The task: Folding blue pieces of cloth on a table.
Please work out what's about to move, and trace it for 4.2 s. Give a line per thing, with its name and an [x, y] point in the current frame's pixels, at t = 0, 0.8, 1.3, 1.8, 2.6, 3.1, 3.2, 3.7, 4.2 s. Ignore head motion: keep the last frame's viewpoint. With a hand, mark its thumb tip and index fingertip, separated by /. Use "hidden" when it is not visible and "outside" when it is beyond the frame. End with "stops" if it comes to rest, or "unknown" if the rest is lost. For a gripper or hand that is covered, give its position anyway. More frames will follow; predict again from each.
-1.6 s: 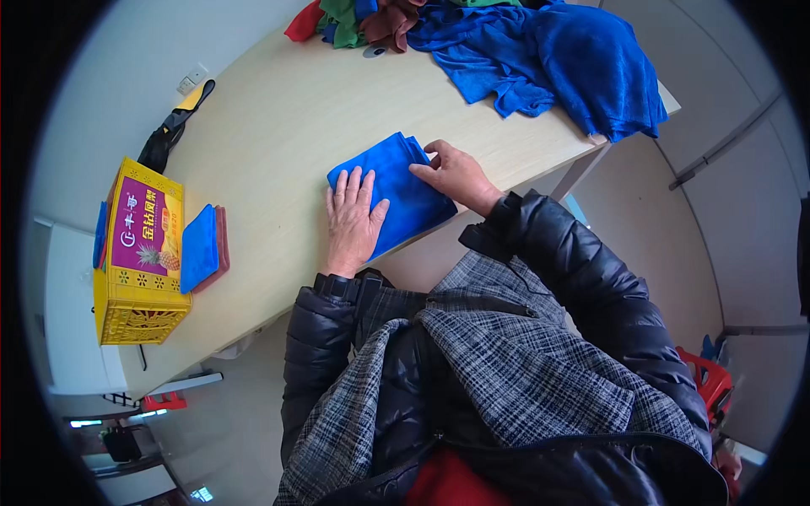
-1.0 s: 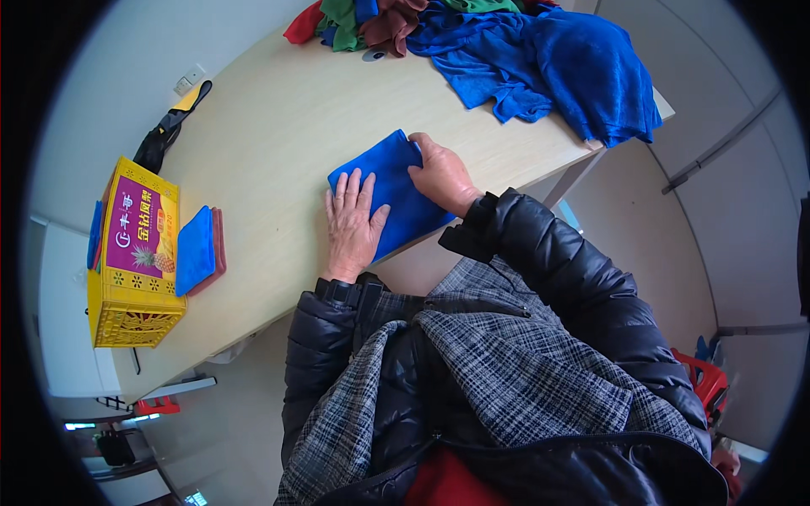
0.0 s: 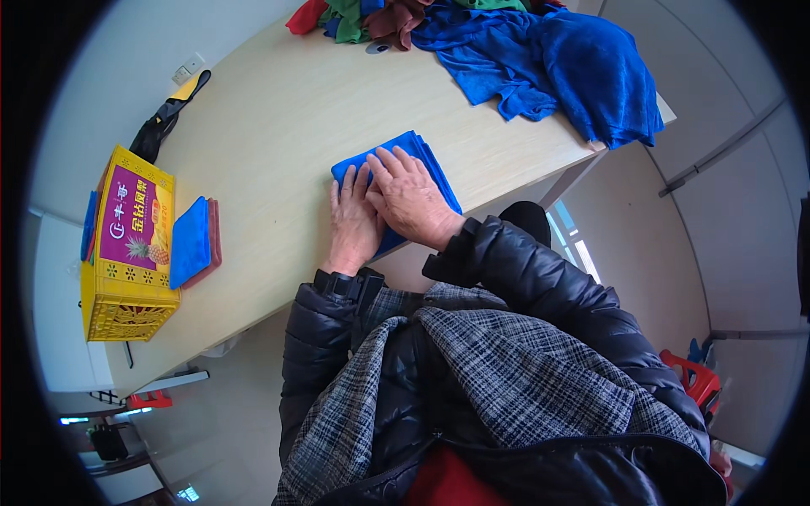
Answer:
left hand: [388, 203]/[380, 171] [362, 189]/[347, 163] [390, 252]/[373, 212] [372, 257]/[351, 227] [366, 242]/[362, 213] [362, 246]/[362, 218] [364, 248]/[362, 219] [364, 258]/[362, 224] [365, 268]/[367, 236]

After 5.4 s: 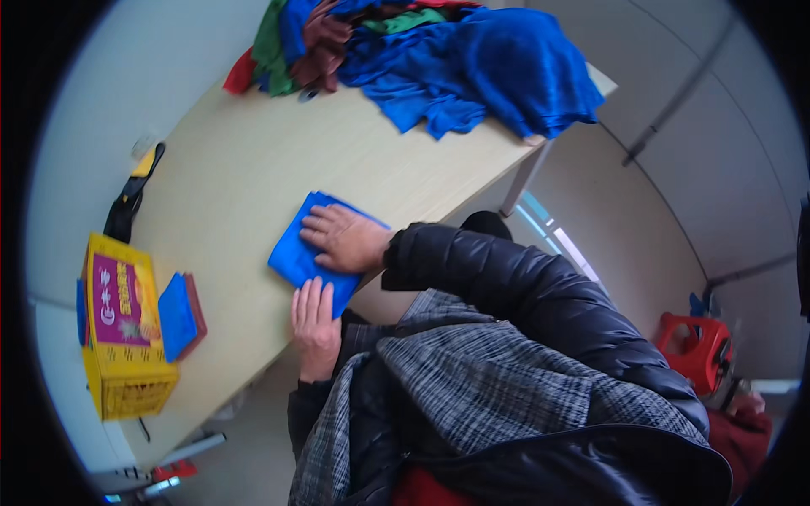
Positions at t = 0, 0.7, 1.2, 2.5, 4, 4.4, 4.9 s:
left hand: [331, 312]/[328, 284] [343, 309]/[338, 283] [329, 296]/[309, 269] [340, 289]/[306, 275] [337, 254]/[305, 231] [323, 251]/[289, 237] [336, 240]/[312, 221]
right hand: [317, 261]/[305, 231] [317, 270]/[300, 242] [323, 253]/[312, 220] [328, 255]/[319, 225] [329, 268]/[326, 220] [333, 259]/[331, 212] [330, 256]/[321, 219]

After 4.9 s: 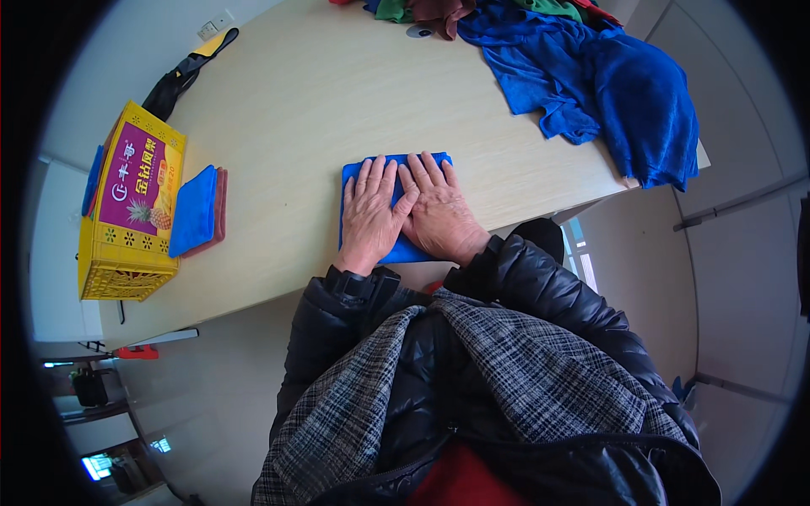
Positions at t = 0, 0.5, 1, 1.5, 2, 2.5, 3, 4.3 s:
folded blue cloth: [397, 207] [400, 210] [397, 209] [387, 194] [389, 197] [385, 198] [386, 195] [388, 190]
left hand: [413, 196]/[391, 164] [412, 199]/[389, 164] [396, 234]/[371, 195] [334, 211]/[333, 186] [380, 200]/[359, 171] [381, 203]/[354, 176] [380, 212]/[349, 184] [393, 228]/[356, 194]
right hand: [398, 209]/[404, 166] [399, 210]/[406, 167] [395, 211]/[406, 165] [400, 240]/[413, 192] [381, 201]/[379, 167] [385, 194]/[383, 159] [380, 201]/[373, 167] [374, 215]/[366, 178]

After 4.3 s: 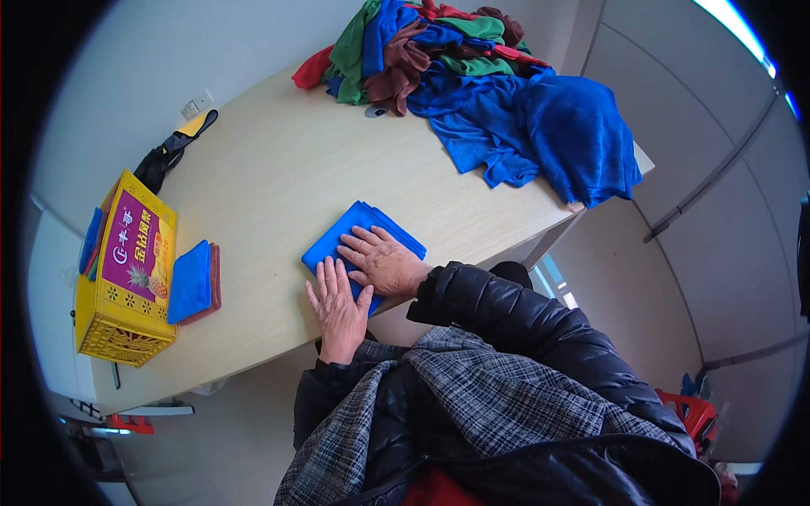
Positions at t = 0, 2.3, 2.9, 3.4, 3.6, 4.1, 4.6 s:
right hand: [353, 276]/[343, 246] [342, 268]/[338, 240] [350, 266]/[343, 237] [367, 259]/[354, 233] [371, 255]/[357, 229] stops

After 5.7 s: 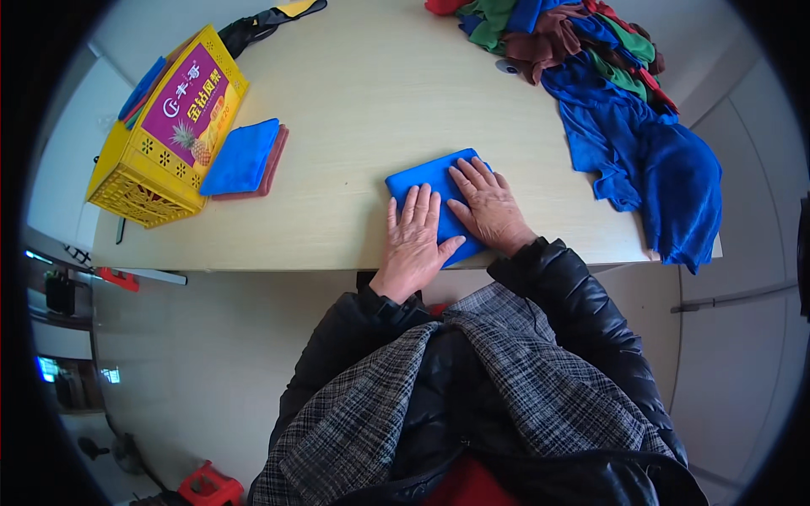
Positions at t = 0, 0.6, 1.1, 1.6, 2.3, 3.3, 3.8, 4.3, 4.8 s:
folded blue cloth: [444, 206] [451, 211] [464, 214] [462, 211] [457, 213] [457, 211] [459, 212] [451, 211] [441, 214]
left hand: [458, 238]/[434, 193] [450, 274]/[433, 227] [468, 219]/[456, 181] [465, 208]/[451, 169] [463, 207]/[445, 168] [453, 196]/[435, 161] [441, 191]/[419, 161] [450, 246]/[428, 201] [416, 272]/[406, 254]
right hand: [456, 205]/[459, 169] [475, 223]/[474, 198] [450, 217]/[461, 181] [448, 216]/[465, 179] [454, 213]/[478, 176] [434, 219]/[445, 182] [437, 221]/[446, 183] [431, 236]/[439, 197] [467, 199]/[481, 163]

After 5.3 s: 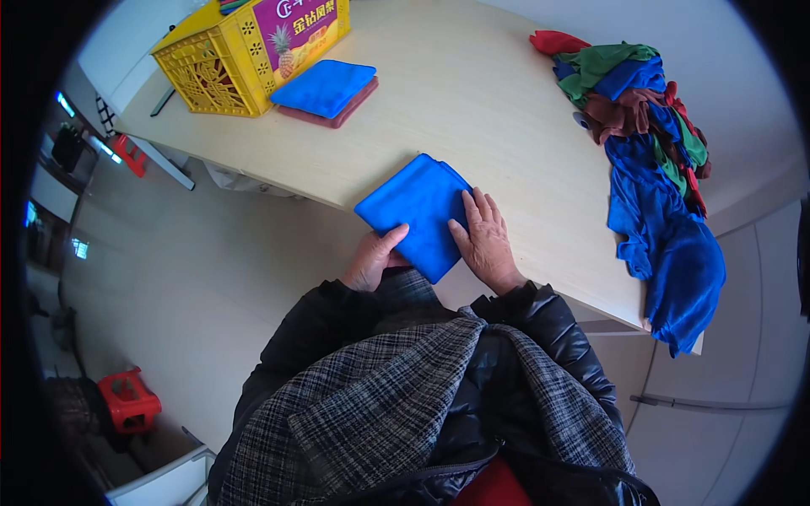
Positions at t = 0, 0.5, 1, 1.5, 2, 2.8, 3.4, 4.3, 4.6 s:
folded blue cloth: [419, 214] [323, 101] [318, 82] [301, 82] [322, 80] stops
loose blue cloth: hidden hidden hidden hidden hidden [682, 226] [617, 178] [527, 213] [537, 218]
left hand: [405, 225]/[414, 224] [291, 83]/[300, 81] [295, 72]/[304, 74] [275, 99]/[279, 112] [405, 185]/[400, 188] [409, 190]/[407, 192] [431, 183]/[434, 170] [430, 230]/[429, 221] [454, 248]/[451, 238]
right hand: [455, 222]/[473, 191] [482, 240]/[490, 213] [478, 239]/[489, 212] [478, 232]/[489, 206] [638, 205]/[637, 203] [670, 175]/[671, 172] [540, 138]/[533, 127] [455, 278]/[456, 266] [504, 210]/[503, 197]

